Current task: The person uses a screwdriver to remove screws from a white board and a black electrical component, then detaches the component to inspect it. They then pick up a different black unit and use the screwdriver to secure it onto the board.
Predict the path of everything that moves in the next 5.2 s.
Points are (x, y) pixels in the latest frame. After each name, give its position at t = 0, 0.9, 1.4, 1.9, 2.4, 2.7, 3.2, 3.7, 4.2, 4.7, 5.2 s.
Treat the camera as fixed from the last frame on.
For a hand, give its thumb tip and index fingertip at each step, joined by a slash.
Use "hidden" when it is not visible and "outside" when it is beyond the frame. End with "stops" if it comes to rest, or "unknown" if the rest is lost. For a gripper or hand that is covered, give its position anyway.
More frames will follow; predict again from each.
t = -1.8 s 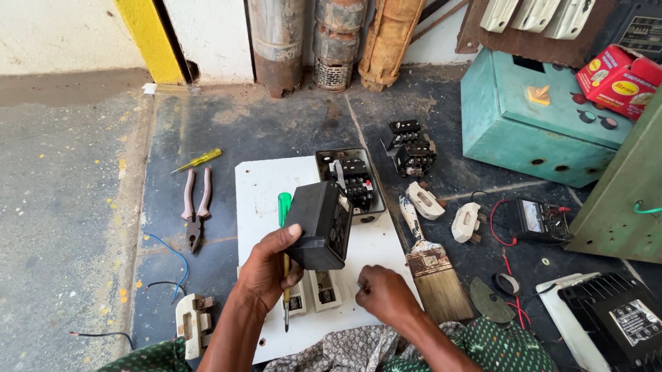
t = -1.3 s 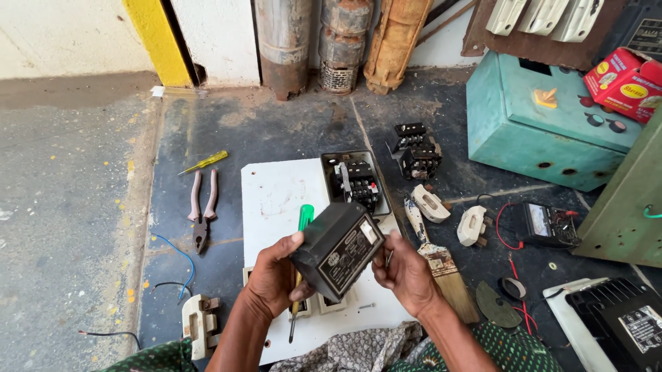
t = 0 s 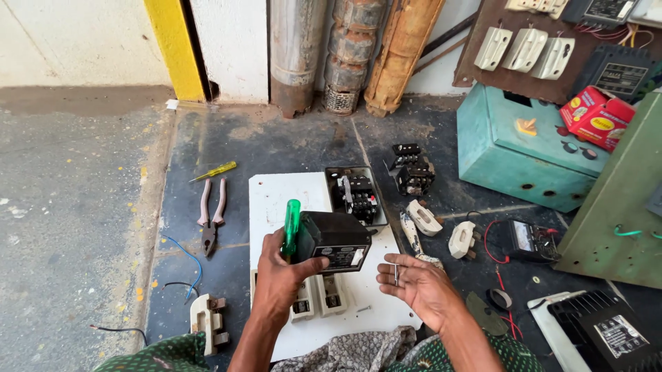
black electrical unit with label: (331, 243) (324, 256) (311, 250) (308, 248) (309, 251) (314, 253) (323, 264) (324, 267) (329, 269) (333, 269) (337, 273)
green-handled screwdriver: (289, 248) (281, 269) (278, 287) (276, 287) (277, 287) (277, 283) (280, 267) (281, 268) (286, 268) (291, 267) (293, 268)
small metal screw: (396, 274) (377, 271) (371, 271) (378, 269) (372, 269) (369, 270) (363, 268) (363, 267) (369, 283) (377, 274) (379, 271)
left hand: (331, 266)/(296, 230) (312, 273)/(281, 250) (290, 255)/(294, 265) (287, 253)/(291, 265) (288, 256)/(293, 266) (294, 260)/(294, 265) (312, 271)/(300, 261) (313, 273)/(299, 262) (319, 276)/(297, 258) (323, 274)/(292, 258) (327, 277)/(299, 264)
right hand: (396, 269)/(384, 257) (380, 266)/(376, 258) (372, 269)/(363, 251) (375, 272)/(369, 261) (371, 280)/(365, 261) (370, 278)/(365, 265) (373, 261)/(361, 260) (367, 272)/(359, 259) (363, 264)/(368, 264) (378, 250)/(368, 257) (371, 252)/(364, 251)

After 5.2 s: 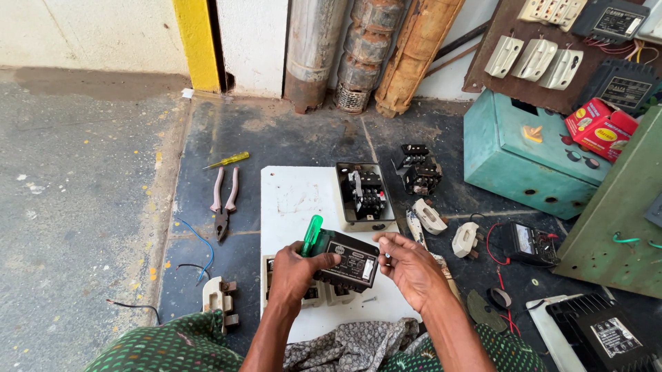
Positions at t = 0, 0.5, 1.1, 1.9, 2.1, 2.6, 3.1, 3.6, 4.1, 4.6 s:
black electrical unit with label: (346, 260) (357, 272) (362, 290) (360, 289) (359, 287) (340, 255) (319, 240) (319, 242) (316, 237) (319, 193)
green-handled screwdriver: (304, 254) (316, 257) (324, 262) (321, 261) (321, 261) (299, 254) (282, 259) (282, 260) (277, 257) (282, 200)
small metal screw: (388, 259) (380, 239) hidden hidden hidden (390, 240) (365, 252) (353, 258) hidden hidden
left hand: (338, 263)/(308, 251) (345, 275)/(321, 251) (351, 286)/(334, 262) (351, 287)/(330, 257) (350, 287)/(330, 256) (322, 251)/(311, 252) (298, 234)/(297, 249) (297, 234)/(296, 248) (296, 230)/(292, 248) (301, 180)/(295, 199)
right hand: (381, 241)/(374, 240) (381, 233)/(375, 225) (358, 247)/(360, 241) (355, 245)/(357, 242) (357, 239)/(359, 237) (393, 234)/(385, 233) (366, 252)/(365, 248) (358, 263)/(355, 256) (355, 253)/(356, 227) (332, 222)/(335, 169)

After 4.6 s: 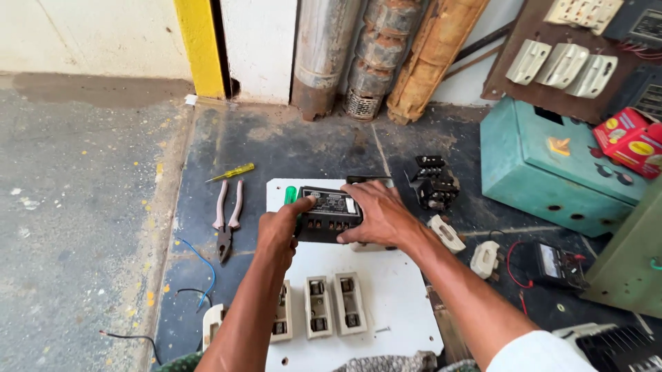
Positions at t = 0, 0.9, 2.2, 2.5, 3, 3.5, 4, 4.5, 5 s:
black electrical unit with label: (329, 214) (316, 199) (311, 201) (313, 198) (313, 203) stops
green-handled screwdriver: (290, 222) (283, 220) (280, 223) (281, 222) (285, 237) (350, 240) (376, 200) (361, 194) (361, 196)
left hand: (311, 201)/(303, 220) (301, 192)/(295, 210) (298, 195)/(294, 210) (296, 195)/(293, 206) (298, 197)/(295, 206) (299, 197)/(290, 211) stops
right hand: (343, 246)/(346, 187) (329, 227)/(332, 178) (321, 190)/(323, 177) (295, 241)/(297, 231) (286, 261)/(291, 235) (359, 273)/(354, 269) (366, 203)/(368, 196) (356, 196)/(365, 176) (354, 196)/(363, 178)

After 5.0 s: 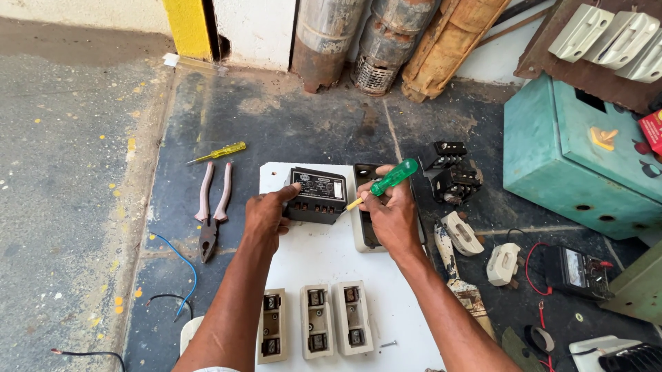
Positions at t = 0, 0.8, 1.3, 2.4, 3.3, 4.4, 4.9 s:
right hand: (364, 192)/(376, 171) (361, 199)/(370, 179) (362, 186)/(378, 167) (363, 183)/(372, 166) (365, 182)/(371, 166) (364, 184)/(364, 154) (363, 189)/(363, 165)

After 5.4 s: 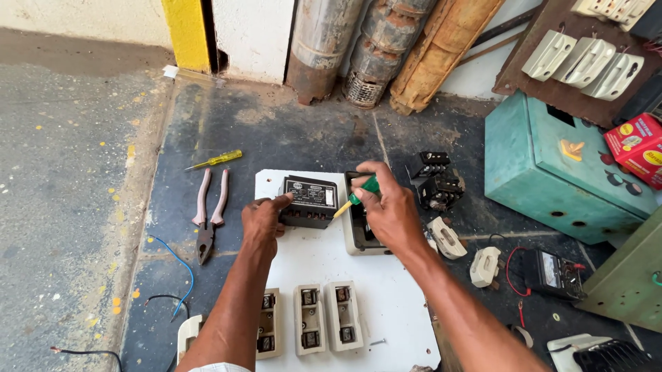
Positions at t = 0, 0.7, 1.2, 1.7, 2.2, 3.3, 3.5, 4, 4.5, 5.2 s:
green-handled screwdriver: (355, 197) (352, 196) (354, 197) (352, 198) (375, 198) (371, 241) (369, 242) (373, 234) (368, 254) (368, 292)
left hand: (291, 198)/(278, 205) (290, 199)/(279, 209) (291, 200)/(282, 208) (290, 199)/(280, 208) (292, 199)/(280, 208) (310, 221)/(275, 209) (310, 223)/(277, 209) (309, 233)/(273, 212) (353, 270)/(354, 270) (378, 327)/(375, 318)
right hand: (356, 189)/(359, 169) (349, 187)/(355, 173) (356, 184)/(366, 170) (350, 182)/(358, 164) (385, 180)/(401, 161) (393, 223)/(406, 210) (392, 225)/(404, 211) (392, 217)/(407, 203) (386, 224)/(394, 211) (416, 217)/(405, 242)

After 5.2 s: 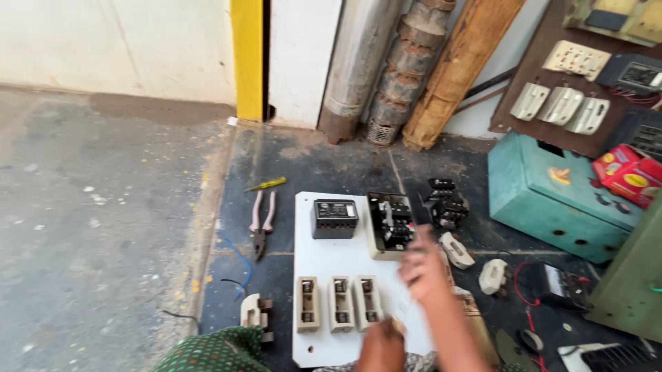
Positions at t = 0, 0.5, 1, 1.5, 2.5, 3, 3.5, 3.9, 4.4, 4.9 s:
black electrical unit with label: (334, 218) (334, 218) (334, 218) (334, 218) (336, 221) (334, 222) (341, 223) (338, 228) stops
green-handled screwdriver: (385, 278) (385, 300) (348, 299) (341, 287) (377, 238) (355, 221) (370, 223) (368, 226) (383, 213) (337, 177)
left hand: (396, 321)/(394, 317) (311, 267)/(321, 271) (284, 262)/(306, 279) (317, 260)/(335, 273) (312, 231)/(300, 235) (312, 223)/(303, 229) (311, 208)/(313, 214) (308, 227)/(313, 220) (308, 235)/(307, 231) (308, 234)/(306, 231)
right hand: (422, 225)/(415, 245) (415, 272)/(403, 286) (390, 289)/(377, 301) (375, 292)/(367, 314) (341, 196)/(367, 192) (319, 223)/(358, 200) (333, 230)/(366, 198) (332, 227)/(365, 204) (358, 168)/(372, 192) (378, 130)/(359, 152)

